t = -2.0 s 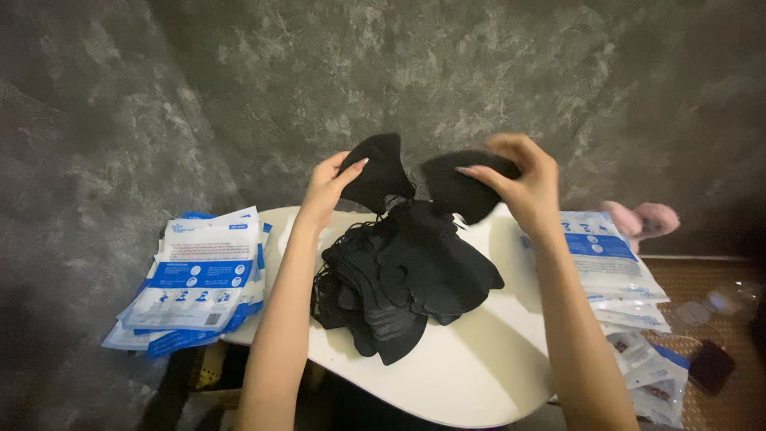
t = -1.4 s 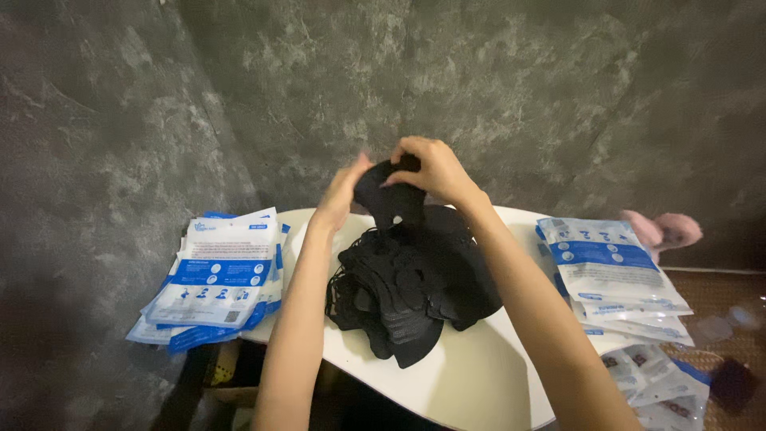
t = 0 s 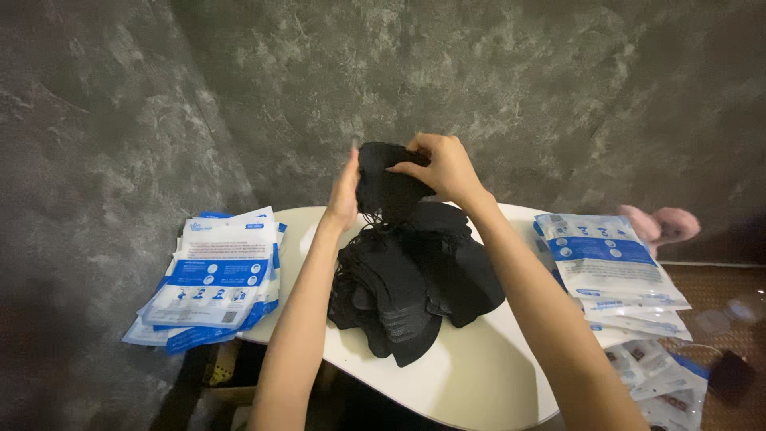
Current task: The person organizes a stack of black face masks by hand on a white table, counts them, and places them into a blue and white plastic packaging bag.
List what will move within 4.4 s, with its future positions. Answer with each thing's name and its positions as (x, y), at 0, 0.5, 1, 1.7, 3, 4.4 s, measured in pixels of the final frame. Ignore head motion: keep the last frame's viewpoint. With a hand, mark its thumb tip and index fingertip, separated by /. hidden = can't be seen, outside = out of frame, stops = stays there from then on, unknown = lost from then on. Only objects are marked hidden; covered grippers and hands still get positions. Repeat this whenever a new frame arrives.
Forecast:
stack of black face masks: (383, 180) (367, 170) (363, 165) (386, 175) (372, 159) (382, 170)
black face mask: hidden (431, 224) (438, 198) (410, 175) hidden hidden
left hand: (356, 147)/(356, 147) (352, 151)/(353, 150) (346, 147)/(349, 147) (365, 153)/(366, 143) (348, 159)/(348, 159) (377, 153)/(373, 153)
right hand: (394, 169)/(409, 157) (421, 201)/(441, 193) (430, 186)/(442, 173) (406, 151)/(424, 143) (463, 268)/(449, 217) (397, 149)/(411, 123)

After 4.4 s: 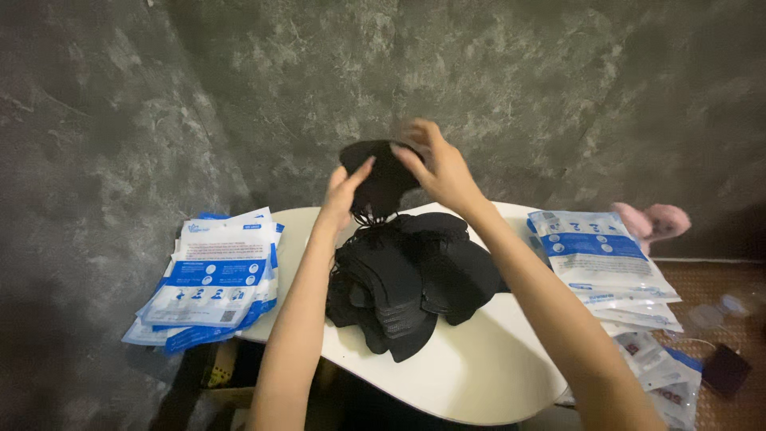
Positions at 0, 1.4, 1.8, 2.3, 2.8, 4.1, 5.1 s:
left hand: (376, 158)/(372, 158) (378, 169)/(381, 162) (382, 157)/(377, 151) (360, 159)/(357, 158) (364, 158)/(358, 159) (368, 153)/(366, 158) (391, 170)/(393, 164)
right hand: (395, 153)/(408, 127) (390, 162)/(407, 160) (369, 148)/(387, 132) (454, 324)/(440, 267) (462, 282)/(449, 274) (436, 285)/(425, 257) (396, 172)/(413, 169)

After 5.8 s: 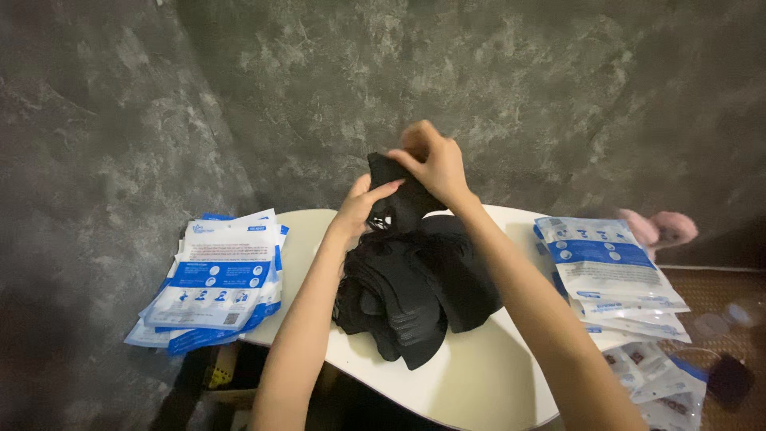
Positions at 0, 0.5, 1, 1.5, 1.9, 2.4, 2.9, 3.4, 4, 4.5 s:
stack of black face masks: (401, 194) (420, 202) (416, 230) (436, 217) (428, 220) (435, 216) (432, 219) (470, 210) stops
blue and white plastic bag: (215, 273) (215, 273) (215, 273) (215, 273) (215, 273) (215, 273) (218, 275) (415, 172) (434, 174) (440, 175)
left hand: (403, 181)/(398, 175) (419, 191)/(416, 172) (429, 210)/(425, 186) (443, 200)/(434, 193) (431, 199)/(429, 203) (291, 230)/(222, 199) (259, 225)/(233, 213) (444, 239)/(447, 200) (434, 217)/(426, 186) (427, 210)/(430, 183)
right hand: (387, 155)/(405, 140) (445, 194)/(443, 179) (436, 205)/(406, 215) (456, 199)/(449, 197) (429, 207)/(424, 197) (441, 203)/(440, 196) (432, 209)/(434, 199) (457, 192)/(453, 184) (448, 198)/(470, 182) (448, 200)/(472, 185)

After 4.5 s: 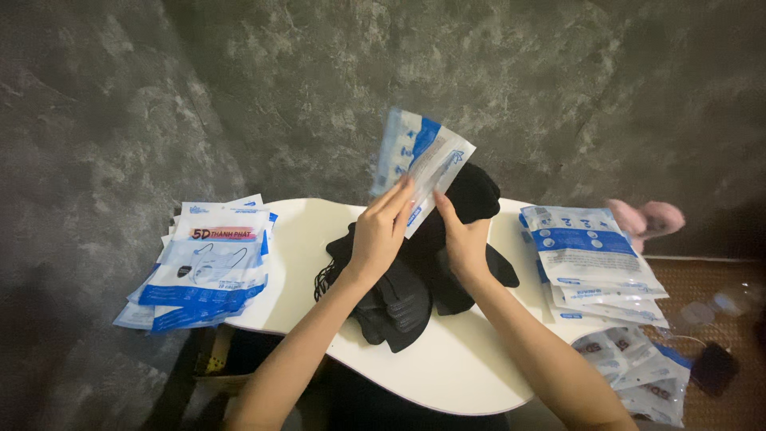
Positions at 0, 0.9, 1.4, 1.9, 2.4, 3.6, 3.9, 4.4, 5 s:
stack of black face masks: (461, 201) (439, 202) (437, 196) (440, 199) (466, 186) (433, 192) (433, 202) (434, 205) hidden
blue and white plastic bag: (419, 165) (366, 128) (371, 142) (372, 145) (414, 115) (378, 124) (408, 142) (407, 138) (431, 152)
left hand: (413, 201)/(416, 175) (383, 177)/(378, 148) (387, 194)/(397, 154) (392, 193)/(408, 159) (436, 203)/(455, 182) (408, 171)/(392, 153) (433, 192)/(418, 177) (429, 193)/(415, 175) (426, 184)/(432, 182)
right hand: (434, 191)/(459, 177) (445, 200)/(445, 182) (437, 194)/(447, 174) (430, 195)/(435, 175) (453, 184)/(450, 171) (430, 204)/(433, 203) (436, 199)/(443, 200) (424, 204)/(422, 214) (430, 198)/(428, 193)

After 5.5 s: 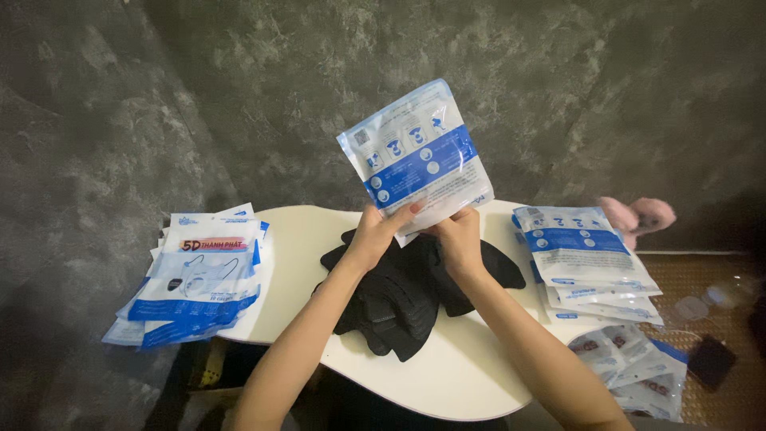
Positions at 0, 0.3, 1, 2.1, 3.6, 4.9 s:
blue and white plastic bag: (415, 162) (353, 146) (588, 225) (594, 249) stops
left hand: (431, 203)/(422, 185) (367, 172)/(347, 170) (386, 183)/(420, 179) (410, 203)/(418, 192) (379, 219)/(376, 184) (377, 227)/(383, 233)
right hand: (419, 205)/(419, 203) (412, 209)/(439, 184) (610, 287)/(587, 222) (476, 300)/(457, 265) (394, 262)/(382, 238) (405, 236)/(409, 237)

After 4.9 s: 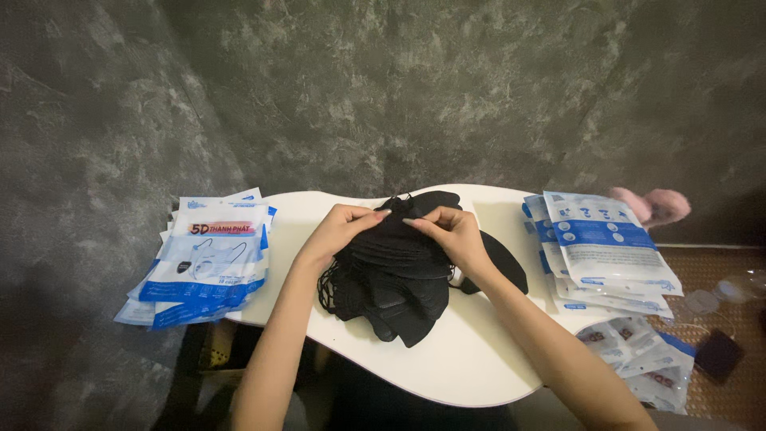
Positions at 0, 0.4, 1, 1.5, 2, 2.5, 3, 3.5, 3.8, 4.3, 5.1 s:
right hand: (413, 224)/(416, 225) (417, 217)/(405, 202) (404, 246)/(401, 223) (411, 225)/(410, 210) (400, 247)/(395, 225) (409, 221)/(404, 221) (396, 254)/(392, 223) (407, 220)/(405, 217) (408, 217)/(407, 215) (407, 220)/(400, 207) (401, 238)/(393, 224)

